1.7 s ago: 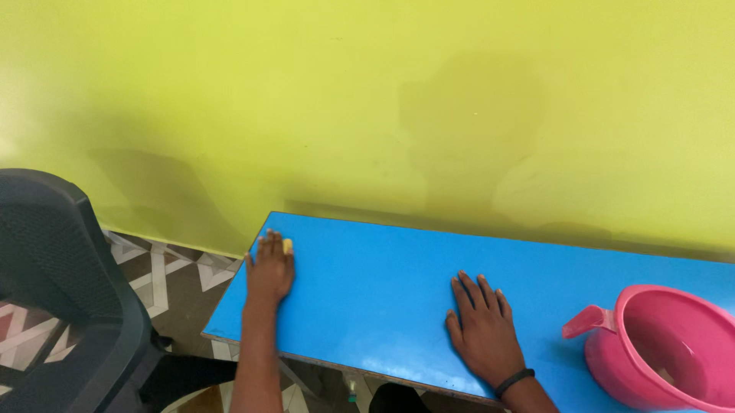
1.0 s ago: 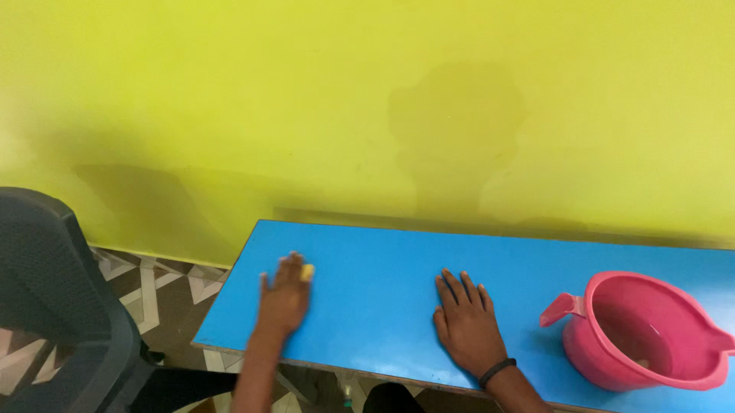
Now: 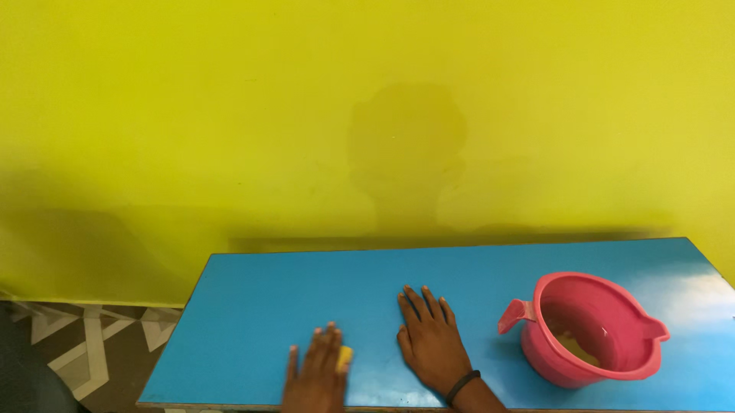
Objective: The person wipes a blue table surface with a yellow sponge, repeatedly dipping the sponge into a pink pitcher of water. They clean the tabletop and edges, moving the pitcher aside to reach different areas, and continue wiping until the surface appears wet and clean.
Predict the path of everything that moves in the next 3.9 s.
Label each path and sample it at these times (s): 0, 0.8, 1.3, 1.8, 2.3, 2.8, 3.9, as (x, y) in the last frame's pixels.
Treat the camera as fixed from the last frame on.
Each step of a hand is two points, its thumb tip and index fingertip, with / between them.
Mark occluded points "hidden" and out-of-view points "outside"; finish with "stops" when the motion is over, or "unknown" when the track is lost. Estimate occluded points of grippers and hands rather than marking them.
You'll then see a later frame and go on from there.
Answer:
yellow sponge: (341, 358) (193, 373) (388, 371) (197, 352) (376, 339) (374, 345) (435, 352)
pink plastic pitcher: (586, 330) (586, 330) (586, 330) (586, 330) (586, 330) (586, 330) (641, 354)
left hand: (342, 363)/(336, 328) (194, 368)/(176, 358) (393, 379)/(380, 348) (205, 356)/(181, 342) (385, 351)/(379, 322) (383, 344)/(373, 324) (451, 406)/(456, 341)
right hand: (402, 329)/(403, 296) (400, 326)/(402, 295) (402, 330)/(404, 298) (401, 329)/(403, 297) (402, 330)/(403, 299) (460, 375)/(457, 356) (721, 387)/(712, 362)

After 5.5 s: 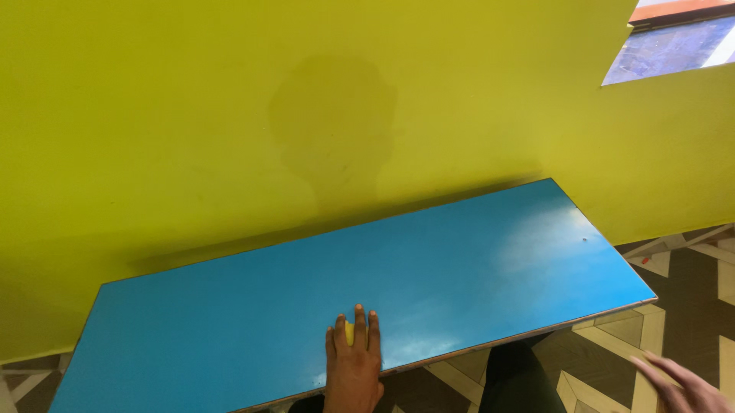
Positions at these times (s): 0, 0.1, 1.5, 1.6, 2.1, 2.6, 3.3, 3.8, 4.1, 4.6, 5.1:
yellow sponge: (350, 333) (352, 333) (350, 326) (349, 323) (350, 324) (351, 323) (438, 362) (372, 356) hidden hidden hidden
left hand: (370, 376)/(370, 313) (369, 377)/(369, 315) (359, 361)/(372, 309) (358, 358)/(372, 309) (359, 359)/(373, 309) (369, 360)/(374, 309) (417, 367)/(435, 339) (386, 375)/(391, 346) (299, 378)/(290, 352) (246, 387)/(242, 366) (112, 408)/(118, 394)

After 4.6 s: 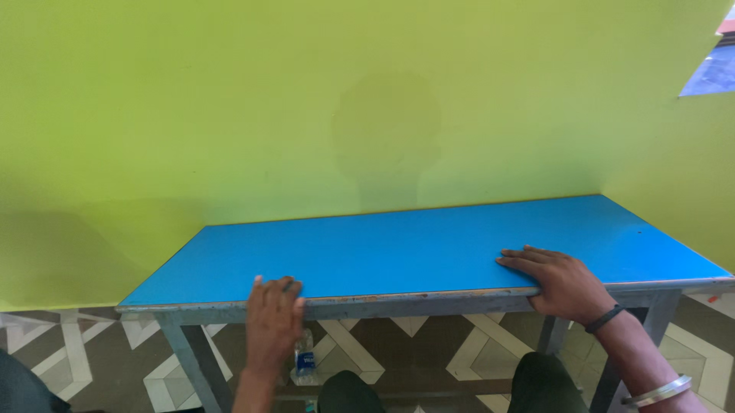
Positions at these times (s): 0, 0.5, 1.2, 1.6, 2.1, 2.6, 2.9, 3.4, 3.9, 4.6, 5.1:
yellow sponge: hidden hidden hidden (287, 287) (480, 307) (457, 303) (451, 299) (585, 299) (725, 299) (573, 309) (621, 312)
left hand: (297, 298)/(295, 285) (192, 297)/(195, 293) (132, 296)/(139, 292) (302, 287)/(301, 276) (493, 302)/(474, 260) (443, 317)/(453, 262) (412, 255)/(411, 247) (414, 260)/(412, 254) (417, 259)/(414, 253) (417, 262)/(414, 256) (411, 265)/(407, 261)
right hand: (538, 291)/(499, 255) (539, 297)/(501, 260) (538, 296)/(502, 261) (540, 297)/(503, 261) (522, 304)/(501, 262) (463, 321)/(460, 293) (438, 314)/(434, 286) (593, 298)/(589, 279) outside/(728, 277) (560, 306)/(601, 296) (615, 306)/(663, 302)

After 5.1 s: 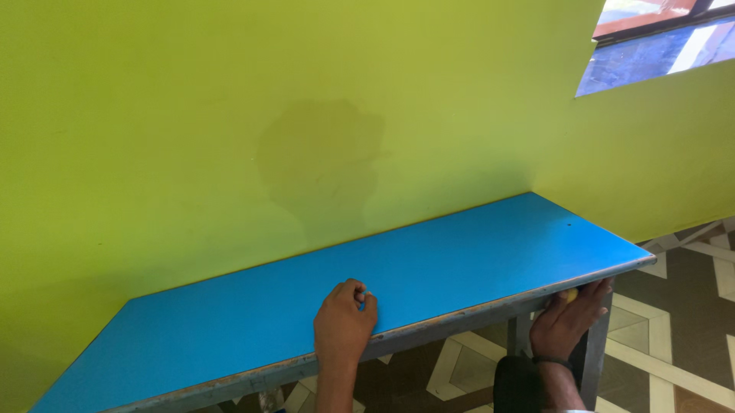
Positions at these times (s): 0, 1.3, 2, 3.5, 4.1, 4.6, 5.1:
yellow sponge: (570, 296) (562, 287) (452, 320) (301, 375) (217, 401) (176, 411) outside
left hand: (366, 296)/(361, 292) (386, 333)/(407, 291) (435, 383)/(436, 372) (329, 369)/(315, 363) (239, 389)/(222, 389) (195, 402)/(177, 405) (166, 409)/(145, 411)
right hand: (563, 292)/(601, 278) (553, 284)/(592, 275) (442, 324)/(475, 301) (319, 369)/(306, 338) (273, 383)/(259, 344) (194, 404)/(179, 371) (185, 405)/(180, 366)

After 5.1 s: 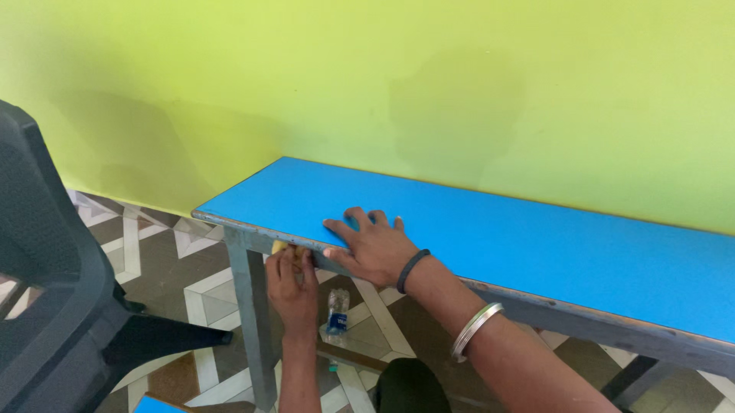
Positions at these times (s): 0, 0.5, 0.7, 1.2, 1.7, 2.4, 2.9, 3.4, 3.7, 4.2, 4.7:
yellow sponge: (284, 250) (239, 238) (237, 237) (248, 246) (237, 291) (222, 331) (224, 320) (224, 303) (226, 316) (233, 333) (232, 325)
left hand: (307, 253)/(294, 244) (246, 230)/(229, 221) (248, 233)/(229, 223) (263, 244)/(246, 235) (244, 284)/(227, 279) (225, 324)/(214, 327) (231, 318)/(217, 320) (230, 301)/(219, 302) (232, 312)/(222, 313) (237, 326)/(230, 330) (236, 320)/(227, 325)
right hand: (331, 254)/(331, 224) (300, 249)/(296, 219) (300, 248)/(296, 216) (297, 248)/(293, 219) (294, 248)/(290, 220) (264, 265)/(230, 242) (245, 251)/(223, 239) (243, 249)/(224, 237) (243, 249)/(218, 238) (245, 248)/(221, 237) (250, 246)/(228, 234)

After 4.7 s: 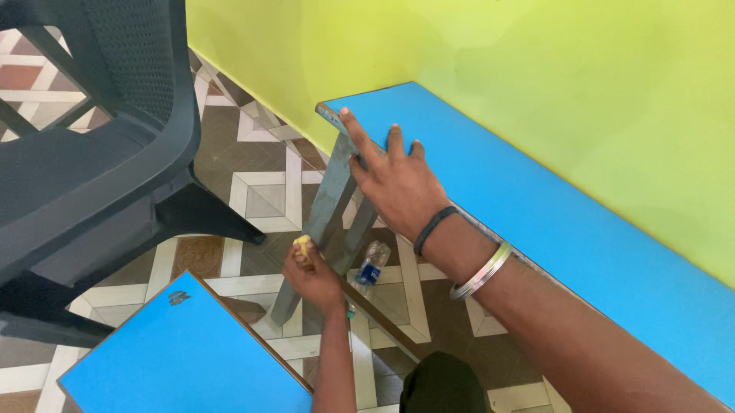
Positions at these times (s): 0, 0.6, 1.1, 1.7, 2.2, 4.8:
yellow sponge: (303, 247) (290, 294) (324, 214) (337, 179) (458, 247) (360, 124)
blue-topped table: (551, 225) (551, 225) (551, 225) (551, 225) (551, 225) (559, 363)
left hand: (310, 244)/(297, 244) (292, 289)/(289, 295) (333, 220)/(323, 214) (344, 183)/(336, 174) (472, 264)/(468, 250) (381, 122)/(344, 138)
right hand: (378, 182)/(359, 156) (380, 176)/(356, 151) (380, 176)/(356, 149) (406, 235)/(401, 160) (624, 405)/(624, 296) unknown

